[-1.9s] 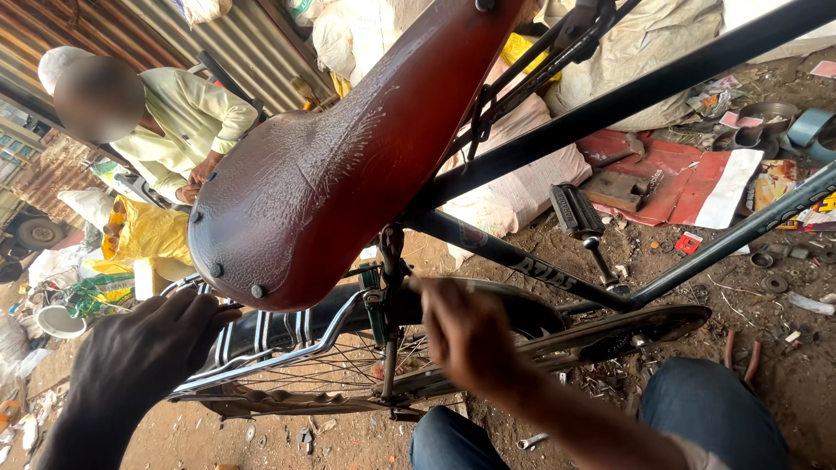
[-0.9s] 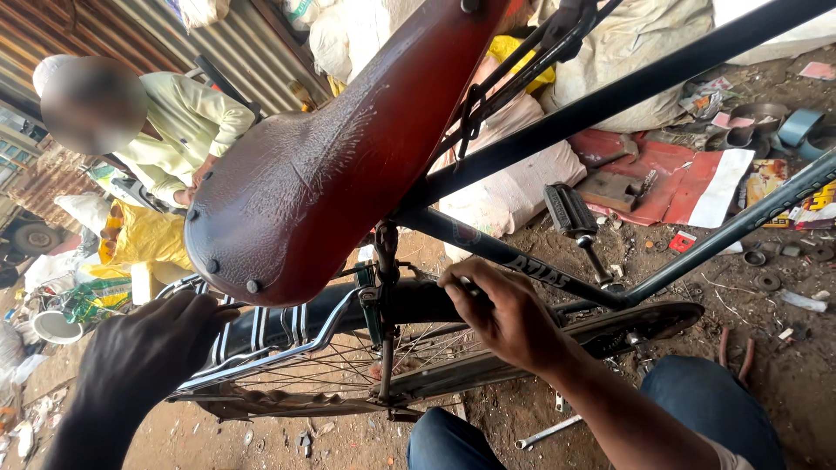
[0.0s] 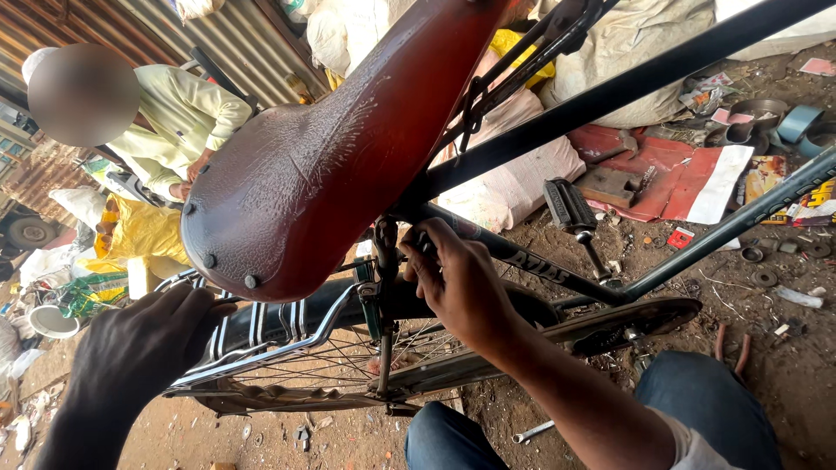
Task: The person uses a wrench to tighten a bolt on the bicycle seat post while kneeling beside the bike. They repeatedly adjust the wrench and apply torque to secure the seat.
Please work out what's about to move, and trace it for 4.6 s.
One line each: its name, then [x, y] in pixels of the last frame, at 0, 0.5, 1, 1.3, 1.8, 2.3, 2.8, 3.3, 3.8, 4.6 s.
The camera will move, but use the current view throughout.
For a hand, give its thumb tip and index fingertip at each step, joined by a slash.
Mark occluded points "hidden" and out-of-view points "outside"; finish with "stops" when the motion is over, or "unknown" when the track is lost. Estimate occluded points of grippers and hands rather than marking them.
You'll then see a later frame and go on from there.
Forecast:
small open-ended wrench: [415, 251] [421, 252] [404, 302] [445, 281] [424, 256] [418, 247] [420, 259] [409, 293] [418, 291] [416, 282]
right hand: [409, 260]/[410, 250] [412, 258]/[417, 256] [397, 331]/[394, 318] [455, 318]/[445, 301] [424, 264]/[422, 255] [408, 251]/[412, 241] [416, 270]/[415, 261] [408, 317]/[401, 300] [424, 305]/[426, 288] [424, 291]/[403, 290]

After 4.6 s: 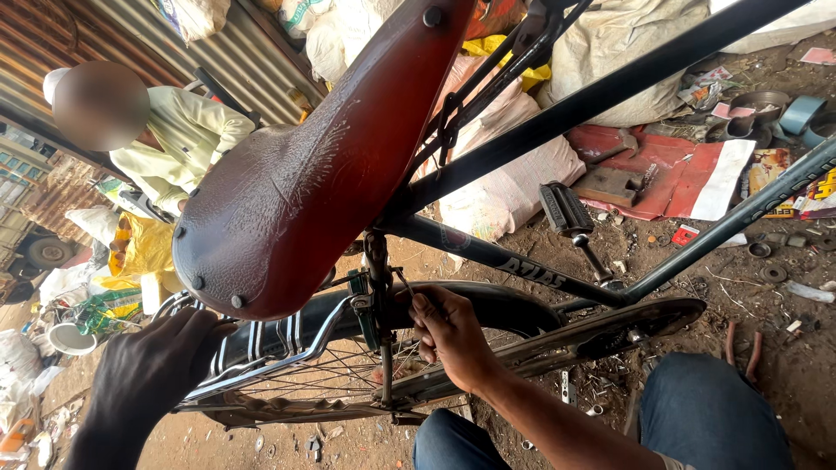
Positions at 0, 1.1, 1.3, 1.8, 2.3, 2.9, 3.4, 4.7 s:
small open-ended wrench: [410, 291] [406, 276] [403, 275] [405, 274] [406, 272] [404, 271] hidden [411, 272]
left hand: [231, 332]/[214, 328] [229, 336]/[226, 313] [225, 335]/[218, 323] [229, 333]/[218, 327] [230, 336]/[219, 332] [229, 336]/[220, 333] [230, 339]/[221, 328] [223, 337]/[203, 329]
right hand: [418, 300]/[398, 299] [410, 288]/[400, 282] [410, 287]/[400, 280] [414, 285]/[408, 276] [408, 289]/[406, 278] [417, 284]/[403, 272] [420, 234]/[409, 228] [426, 284]/[419, 269]

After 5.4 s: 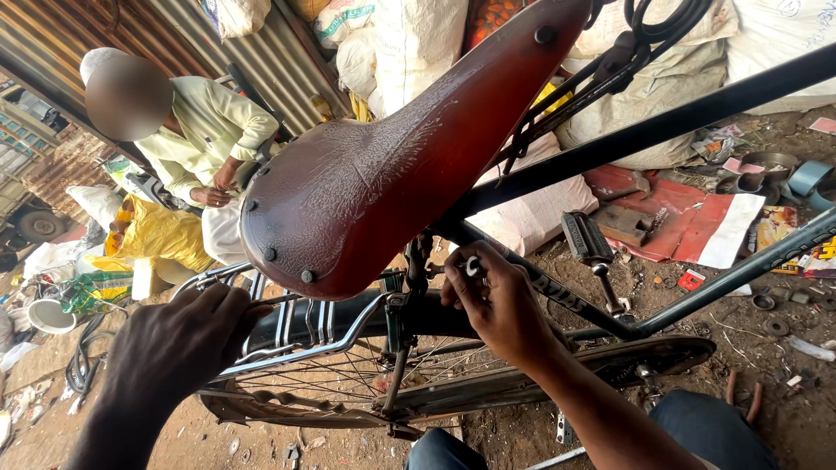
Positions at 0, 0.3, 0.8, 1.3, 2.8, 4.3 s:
small open-ended wrench: [457, 268] [457, 267] [453, 266] [453, 262] [430, 318] [454, 263]
right hand: [450, 274]/[447, 273] [452, 271]/[448, 273] [445, 269]/[443, 271] [448, 259]/[454, 245] [423, 338]/[426, 338] [455, 270]/[460, 251]

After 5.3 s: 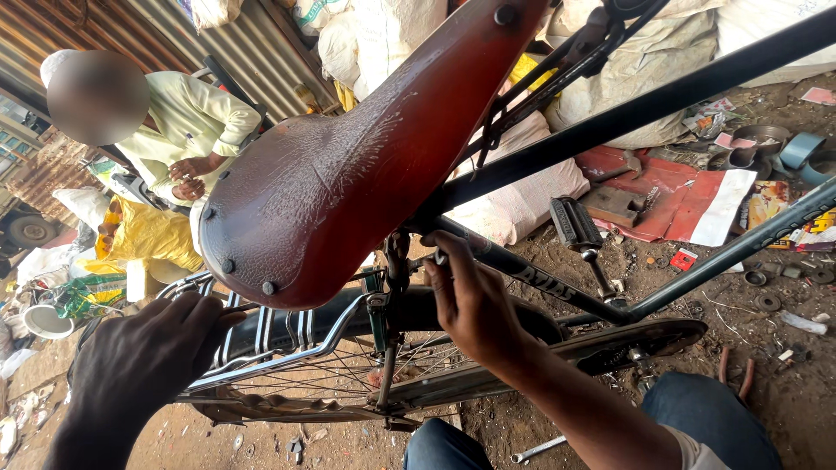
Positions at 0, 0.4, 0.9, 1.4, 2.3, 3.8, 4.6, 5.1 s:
small open-ended wrench: [427, 260] [418, 264] [425, 296] [429, 323] [432, 266] [442, 286] [438, 312] [467, 279]
right hand: [426, 265]/[428, 242] [412, 261]/[414, 231] [426, 318]/[430, 313] [418, 363]/[423, 349] [433, 276]/[431, 274] [440, 292]/[432, 292] [443, 343]/[435, 321] [455, 273]/[459, 284]

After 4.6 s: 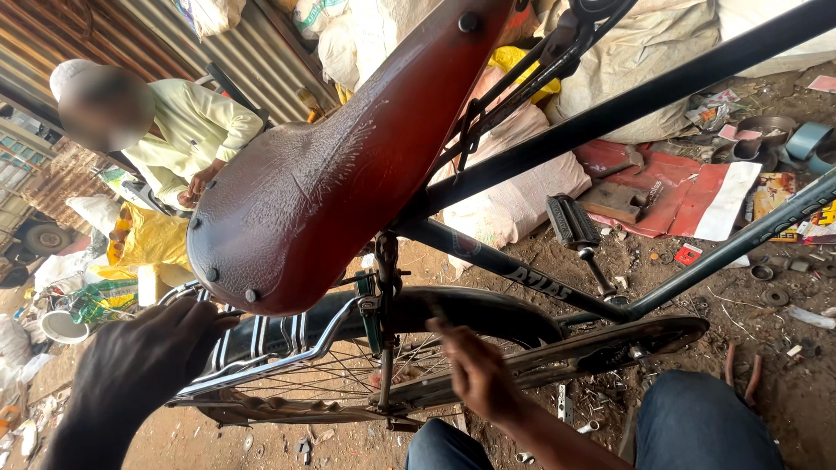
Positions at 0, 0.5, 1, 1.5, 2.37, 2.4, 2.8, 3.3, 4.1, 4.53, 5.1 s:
small open-ended wrench: [438, 313] [463, 279] [433, 262] [426, 262] [425, 320] [428, 320] [459, 297] [427, 299] [415, 296] stops
left hand: [225, 329]/[219, 310] [229, 329]/[216, 314] [228, 328]/[216, 313] [229, 331]/[217, 312] [232, 330]/[220, 312] [232, 330]/[220, 309] [235, 326]/[219, 318] [242, 327]/[237, 312] stops
right hand: [443, 344]/[434, 322] [451, 274]/[455, 285] [430, 261]/[433, 254] [424, 261]/[429, 247] [417, 342]/[417, 336] [420, 344]/[420, 337] [472, 324]/[460, 294] [438, 327]/[431, 286] [420, 316]/[414, 280] [428, 313]/[411, 283] [424, 310]/[407, 279]

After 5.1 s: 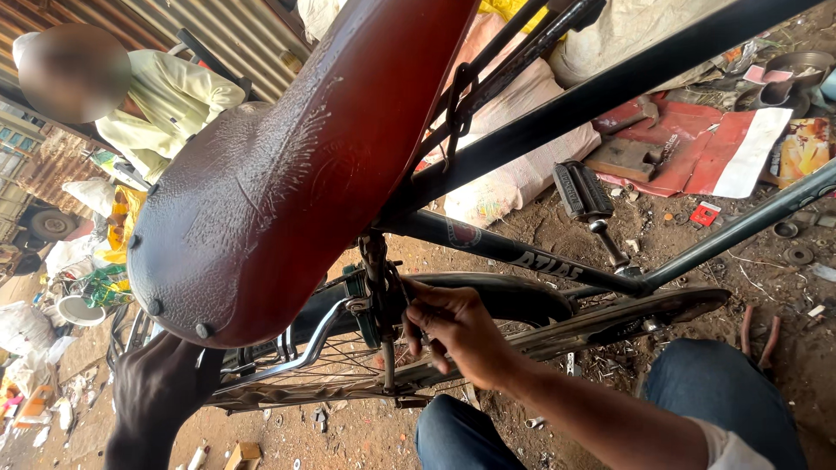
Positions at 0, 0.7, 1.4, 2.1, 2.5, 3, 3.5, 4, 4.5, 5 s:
small open-ended wrench: [405, 292] [415, 280] [406, 266] [400, 285] [394, 280] [398, 283] [427, 291] [451, 327] [440, 279] [424, 269]
right hand: [412, 308]/[392, 274] [431, 302]/[406, 282] [424, 274]/[400, 265] [409, 306]/[399, 273] [400, 311]/[398, 272] [401, 312]/[396, 271] [432, 312]/[420, 303] [451, 337]/[442, 337] [454, 284]/[453, 280] [432, 270]/[432, 257]

